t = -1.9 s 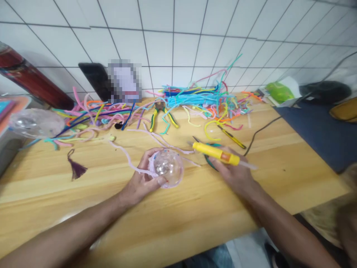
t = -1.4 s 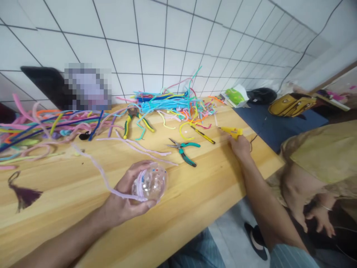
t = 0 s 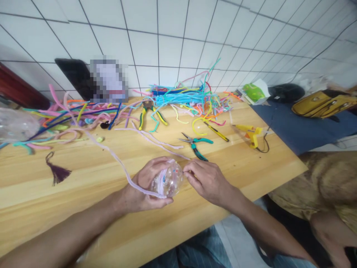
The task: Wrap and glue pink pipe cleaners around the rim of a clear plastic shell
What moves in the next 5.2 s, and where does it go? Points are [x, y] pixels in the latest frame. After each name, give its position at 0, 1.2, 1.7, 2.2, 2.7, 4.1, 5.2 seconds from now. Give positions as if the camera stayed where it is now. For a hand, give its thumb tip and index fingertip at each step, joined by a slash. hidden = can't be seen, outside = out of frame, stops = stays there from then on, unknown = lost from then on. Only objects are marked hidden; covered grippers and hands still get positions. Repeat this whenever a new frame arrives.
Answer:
clear plastic shell: [168, 179] [168, 181] [167, 180] [163, 175] [161, 169] [164, 173] [155, 165]
long pale pink pipe cleaner: [118, 162] [116, 162] [115, 161] [107, 168] [114, 168] [109, 167] [119, 146]
left hand: [171, 202]/[170, 164] [170, 202]/[170, 166] [169, 199]/[169, 166] [167, 191]/[162, 161] [166, 190]/[157, 154] [171, 193]/[166, 159] [172, 175]/[171, 158]
right hand: [187, 170]/[186, 177] [195, 159]/[196, 159] [216, 143]/[219, 156] [196, 157]/[198, 163] [179, 165]/[178, 160] [181, 170]/[182, 174] [151, 171]/[143, 170]

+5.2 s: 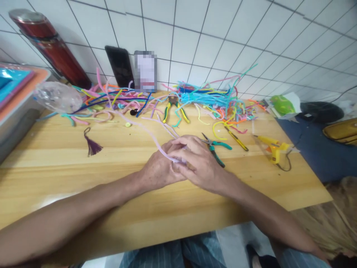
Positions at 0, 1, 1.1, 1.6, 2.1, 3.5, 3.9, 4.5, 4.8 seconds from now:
clear plastic shell: [178, 158] [184, 160] [184, 159] [183, 159] [183, 160] [183, 163] stops
long pale pink pipe cleaner: [150, 133] [212, 124] [208, 121] [223, 128] [236, 133] [228, 130] [223, 127] [225, 127] [227, 127]
left hand: [191, 171]/[193, 155] [189, 178]/[190, 149] [189, 176]/[190, 147] [188, 171]/[190, 148] [189, 170]/[190, 148] [187, 173]/[195, 149] [185, 173]/[193, 147] [187, 172]/[193, 151] [187, 172]/[193, 151]
right hand: [176, 162]/[169, 160] [188, 158]/[192, 159] [189, 158]/[193, 158] [189, 158]/[191, 157] [188, 157]/[192, 156] [184, 156]/[190, 156] [187, 154]/[191, 156] [185, 156]/[190, 157] [185, 154]/[188, 159]

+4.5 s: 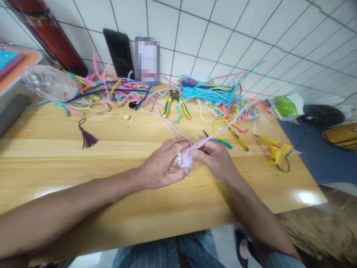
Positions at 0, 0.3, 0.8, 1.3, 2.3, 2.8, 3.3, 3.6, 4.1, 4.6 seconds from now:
clear plastic shell: [184, 160] [183, 160] [183, 162] [183, 158] [182, 155] [182, 155] [180, 156] [180, 152] stops
long pale pink pipe cleaner: [230, 124] [233, 124] [226, 122] [224, 120] [219, 121] [222, 120] [225, 118] [241, 126] [231, 211] [259, 166]
left hand: [186, 170]/[194, 148] [186, 169]/[194, 148] [185, 170]/[195, 149] [186, 164]/[191, 144] [186, 165]/[188, 146] [189, 167]/[189, 148] [185, 167]/[189, 144] [184, 163]/[186, 139] [184, 162]/[183, 135] [183, 163]/[185, 137]
right hand: [186, 153]/[191, 154] [186, 150]/[189, 156] [186, 152]/[190, 154] [186, 152]/[191, 150] [190, 149]/[194, 153] [184, 155]/[191, 156] [184, 152]/[191, 154] [188, 156]/[192, 158] [197, 174]/[189, 176] [204, 186]/[200, 187]

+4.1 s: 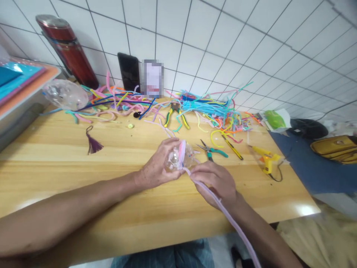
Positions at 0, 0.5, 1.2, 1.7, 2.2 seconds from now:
yellow hot glue gun: [268, 157] [268, 157] [267, 158] [265, 155] [254, 149]
long pale pink pipe cleaner: [225, 212] [249, 172] [223, 194] [226, 192] [245, 189]
left hand: [183, 169]/[183, 143] [182, 170]/[185, 146] [179, 171]/[183, 151] [180, 172]/[185, 152] [183, 172]/[187, 148]
right hand: [195, 180]/[188, 180] [201, 191]/[198, 192] [263, 160]/[276, 159] [263, 156]/[265, 158] [244, 160]/[246, 160]

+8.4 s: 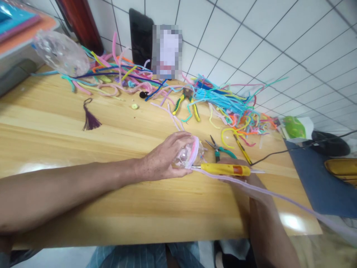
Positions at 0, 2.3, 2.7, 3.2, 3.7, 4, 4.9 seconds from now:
long pale pink pipe cleaner: [268, 193] [277, 193] [289, 164] [280, 170] [267, 152] [255, 141] [228, 125]

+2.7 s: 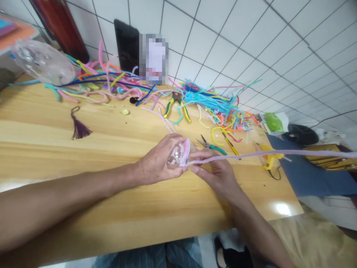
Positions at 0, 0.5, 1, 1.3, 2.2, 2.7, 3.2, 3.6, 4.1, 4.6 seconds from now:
long pale pink pipe cleaner: [265, 153] [258, 159] [248, 145] [238, 137] [214, 124] [209, 123] [208, 122] [202, 129] [191, 127] [190, 129]
left hand: [184, 167]/[190, 142] [185, 164]/[189, 144] [184, 165]/[190, 144] [183, 166]/[190, 145] [182, 168]/[191, 145] [183, 168]/[190, 144] [182, 165]/[189, 144] [182, 162]/[187, 143] [181, 153]/[182, 138] [181, 153]/[183, 137]
right hand: [191, 167]/[190, 161] [187, 160]/[188, 162] [188, 157]/[189, 157] [189, 157]/[190, 156] [189, 154]/[194, 152] [189, 153]/[194, 150] [188, 154]/[193, 150] [190, 152]/[190, 151] [187, 160]/[181, 143] [186, 161]/[183, 141]

